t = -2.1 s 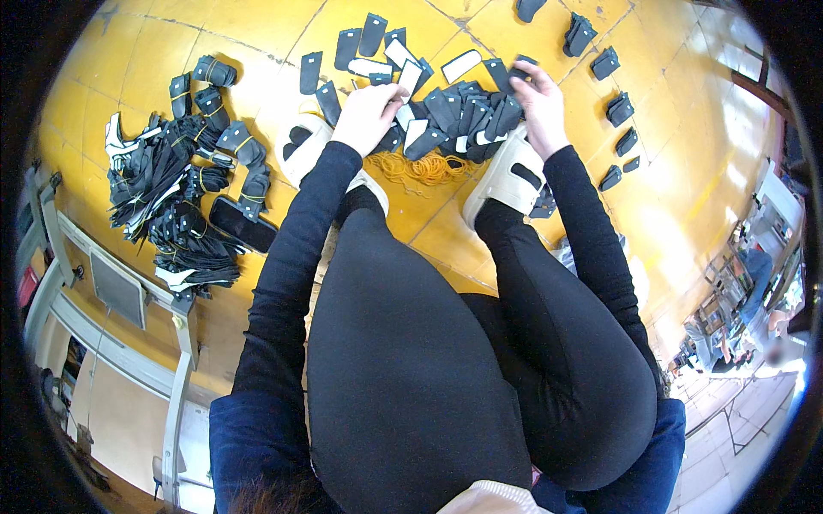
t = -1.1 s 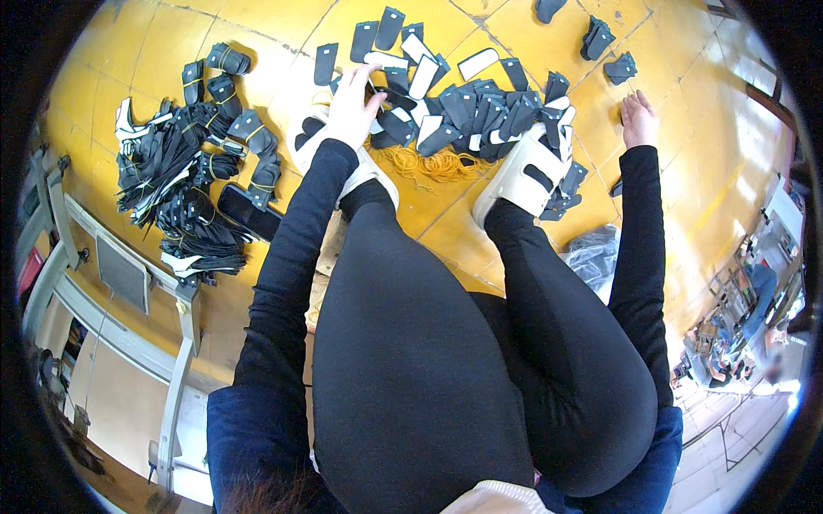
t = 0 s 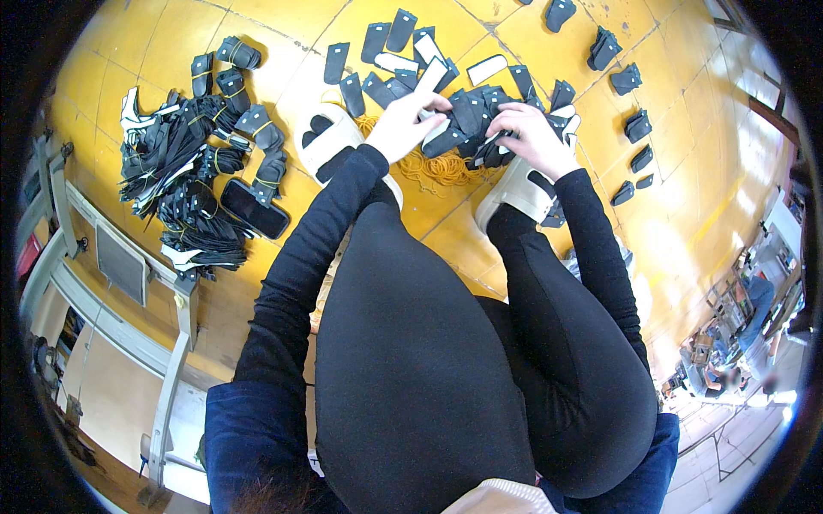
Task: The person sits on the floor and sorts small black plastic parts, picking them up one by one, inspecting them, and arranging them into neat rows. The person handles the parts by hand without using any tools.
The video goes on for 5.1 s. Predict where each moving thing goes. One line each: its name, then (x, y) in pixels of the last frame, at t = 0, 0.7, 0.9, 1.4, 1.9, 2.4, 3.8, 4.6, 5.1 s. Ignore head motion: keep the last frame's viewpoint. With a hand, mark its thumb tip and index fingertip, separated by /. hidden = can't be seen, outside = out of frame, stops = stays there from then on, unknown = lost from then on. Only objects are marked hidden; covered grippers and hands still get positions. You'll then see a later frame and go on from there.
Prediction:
black tab piece with sticker: hidden hidden hidden hidden hidden hidden (469, 124) (588, 143) (643, 159)
black tab piece with white back: hidden hidden hidden hidden hidden hidden (443, 126) (421, 113) (433, 116)
left hand: (442, 116)/(444, 108) (457, 159)/(467, 145) (457, 159)/(466, 147) (465, 115)/(478, 96) (449, 123)/(452, 113) (430, 107)/(432, 95) (448, 117)/(459, 114) (419, 123)/(424, 92) (428, 120)/(429, 111)
right hand: (500, 143)/(494, 134) (502, 100)/(508, 75) (497, 115)/(497, 90) (489, 118)/(487, 113) (493, 121)/(489, 113) (489, 129)/(495, 114) (484, 116)/(483, 119) (649, 134)/(665, 135) (551, 130)/(553, 126)

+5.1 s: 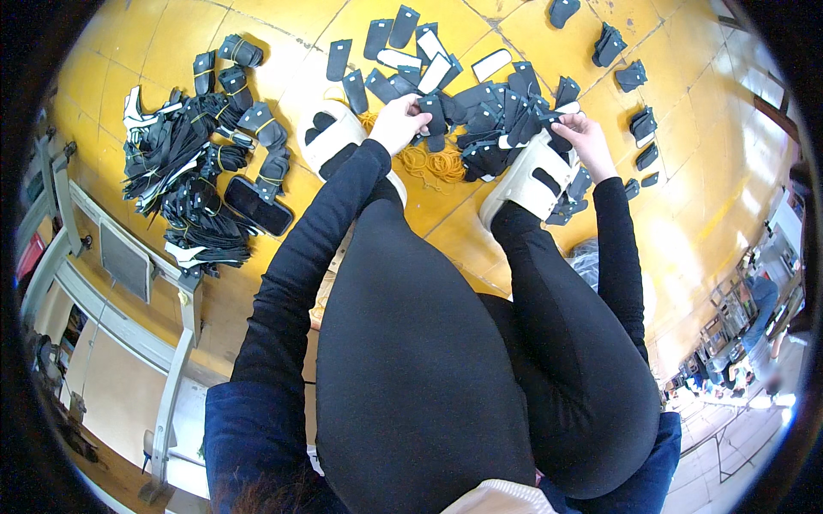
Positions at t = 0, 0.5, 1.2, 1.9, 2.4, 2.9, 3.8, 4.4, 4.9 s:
black tab piece with sticker: (559, 134) (508, 130) (484, 142) (484, 142) (484, 142) (484, 142) (484, 142) (484, 142) hidden
small bunch of black tab pieces: hidden hidden hidden hidden hidden (483, 115) (456, 120) (412, 94) (313, 74)
left hand: (428, 117)/(430, 108) (426, 120)/(425, 110) (419, 115)/(418, 96) (426, 109)/(425, 94) (469, 140)/(472, 116) (475, 131)/(474, 107) (465, 130)/(444, 126) (416, 106)/(412, 95) (327, 66)/(331, 64)
right hand: (552, 125)/(555, 122) (521, 130)/(517, 123) (531, 132)/(521, 96) (526, 138)/(525, 111) (507, 134)/(501, 110) (516, 117)/(520, 111) (484, 118)/(488, 113) (515, 103)/(514, 104) (496, 126)/(500, 123)

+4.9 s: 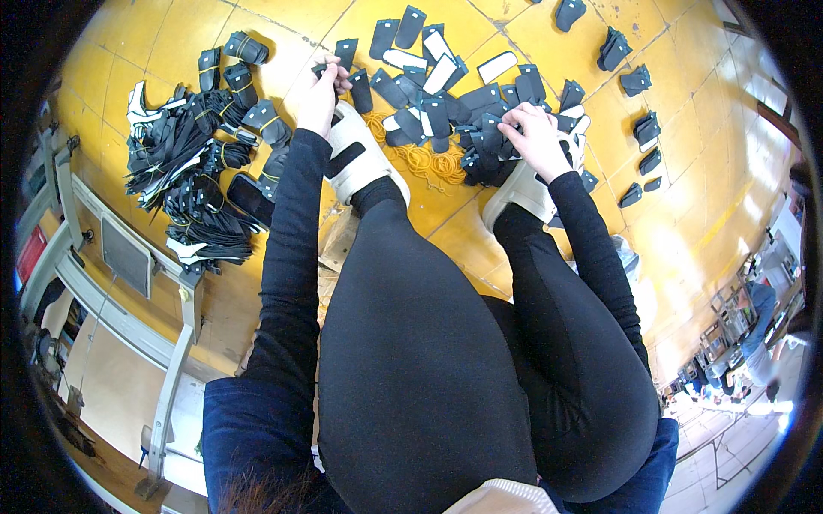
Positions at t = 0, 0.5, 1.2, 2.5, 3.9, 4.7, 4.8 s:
small bunch of black tab pieces: (320, 71) (331, 73) (342, 76) hidden (391, 103) (401, 98) (399, 101)
black tab piece with sticker: (410, 27) (410, 27) (410, 27) (406, 22) (648, 128) stops
left hand: (335, 63)/(339, 61) (351, 71)/(346, 68) (352, 75)/(348, 71) (409, 52)/(401, 30) (410, 104)/(412, 103) (422, 97)/(424, 96) (421, 100)/(422, 99)
right hand: (502, 128)/(507, 126) (505, 127)/(510, 124) (505, 128)/(511, 125) (511, 119)/(514, 116) (653, 136)/(653, 128) (657, 134)/(654, 125) (651, 138)/(650, 131)

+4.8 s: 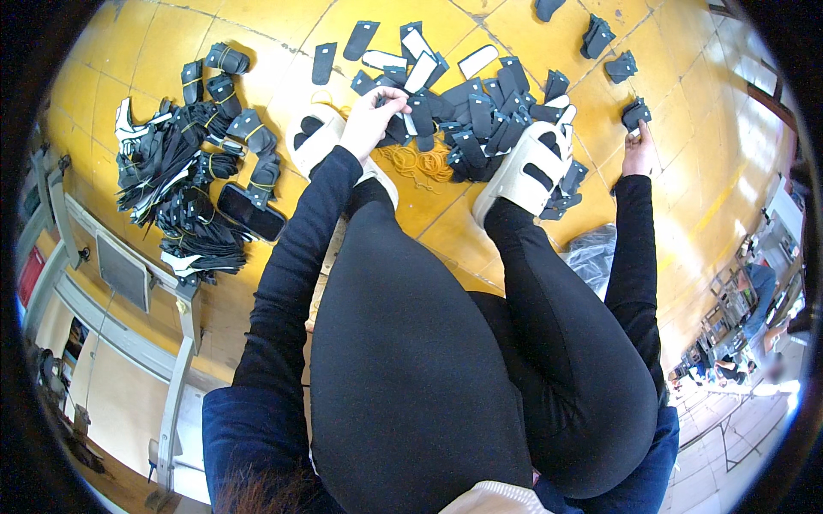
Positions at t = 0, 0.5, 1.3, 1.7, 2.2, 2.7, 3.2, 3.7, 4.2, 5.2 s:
small bunch of black tab pieces: (382, 102) (389, 98) (386, 104) (397, 103) (399, 103) (397, 103) (394, 103) (411, 103) (428, 117) (410, 110)
black tab piece with sticker: hidden hidden hidden hidden (641, 146) (634, 133) (633, 114) stops
left hand: (404, 99)/(405, 98) (412, 96)/(412, 96) (409, 101)/(409, 98) (418, 102)/(420, 100) (422, 102)/(421, 99) unknown
right hand: (642, 125)/(640, 118) (622, 138)/(633, 136) (611, 131)/(623, 126) (611, 144)/(621, 137) (635, 162)/(629, 151) (638, 160)/(625, 143) (649, 142)/(642, 125) (613, 116)/(602, 104) (513, 123)/(508, 108) (490, 121)/(492, 99)

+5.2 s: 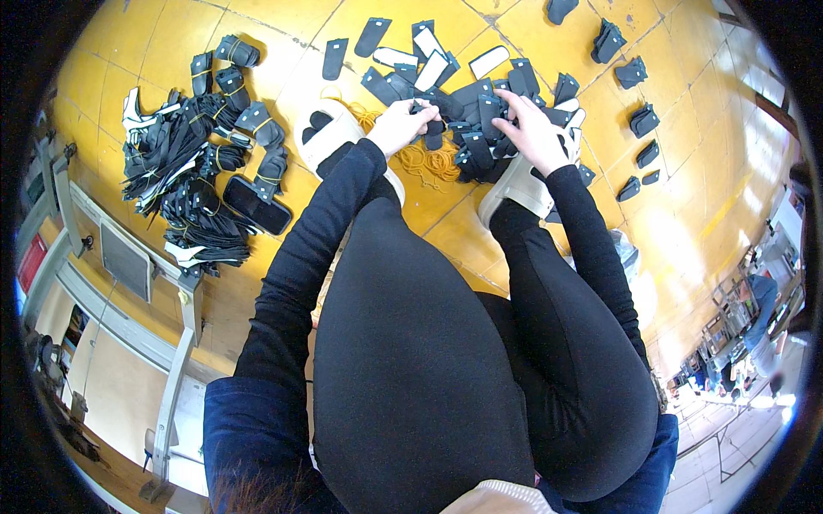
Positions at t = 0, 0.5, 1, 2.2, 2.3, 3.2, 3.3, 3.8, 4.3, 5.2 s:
small bunch of black tab pieces: (419, 108) (401, 93) (411, 96) (411, 107) (408, 108) (400, 99) (398, 100) (403, 99) (394, 102) (402, 97)
black tab piece with sticker: (490, 116) (488, 125) (484, 126) (665, 147) (662, 171) (649, 154) stops
left hand: (437, 108)/(436, 119) (414, 102)/(411, 90) (423, 113)/(416, 98) (433, 112)/(433, 108) (428, 113)/(429, 109) (411, 109)/(409, 94) (410, 109)/(407, 91) (414, 107)/(407, 99) (402, 110)/(398, 99) (435, 87)/(410, 75)
right hand: (499, 122)/(502, 100) (492, 116)/(491, 106) (488, 129)/(486, 110) (661, 158)/(662, 150) (661, 175)/(659, 169) (658, 162)/(652, 161) (658, 163)/(653, 164) (597, 106)/(598, 93) (460, 135)/(453, 117) (532, 91)/(522, 84)

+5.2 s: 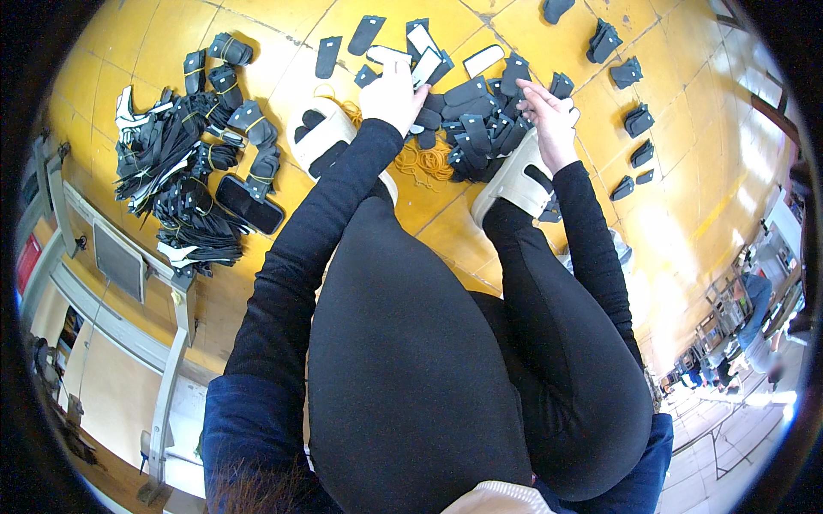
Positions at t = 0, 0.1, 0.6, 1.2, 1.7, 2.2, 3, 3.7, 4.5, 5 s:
small bunch of black tab pieces: (395, 96) (396, 95) (401, 92) (420, 108) (335, 57) (346, 68) (390, 85) (371, 95) (384, 115) (379, 161)
black tab piece with sticker: (513, 76) (503, 75) (465, 95) (441, 99) (433, 124) (450, 106) (418, 114) (612, 97) (648, 155) (646, 155)
left hand: (429, 86)/(404, 74) (426, 83)/(405, 76) (422, 97)/(413, 102) (431, 115)/(425, 114) (341, 66)/(320, 51) (378, 68)/(374, 70) (420, 90)/(412, 88) (388, 95)/(390, 92) (408, 122)/(410, 117) (407, 160)/(396, 181)
right hand: (526, 91)/(516, 83) (517, 92)/(506, 84) (480, 111)/(472, 100) (458, 137)/(446, 124) (458, 147)/(447, 134) (478, 128)/(467, 108) (456, 140)/(438, 120) (588, 111)/(586, 100) (628, 164)/(628, 156) (594, 152)/(592, 142)

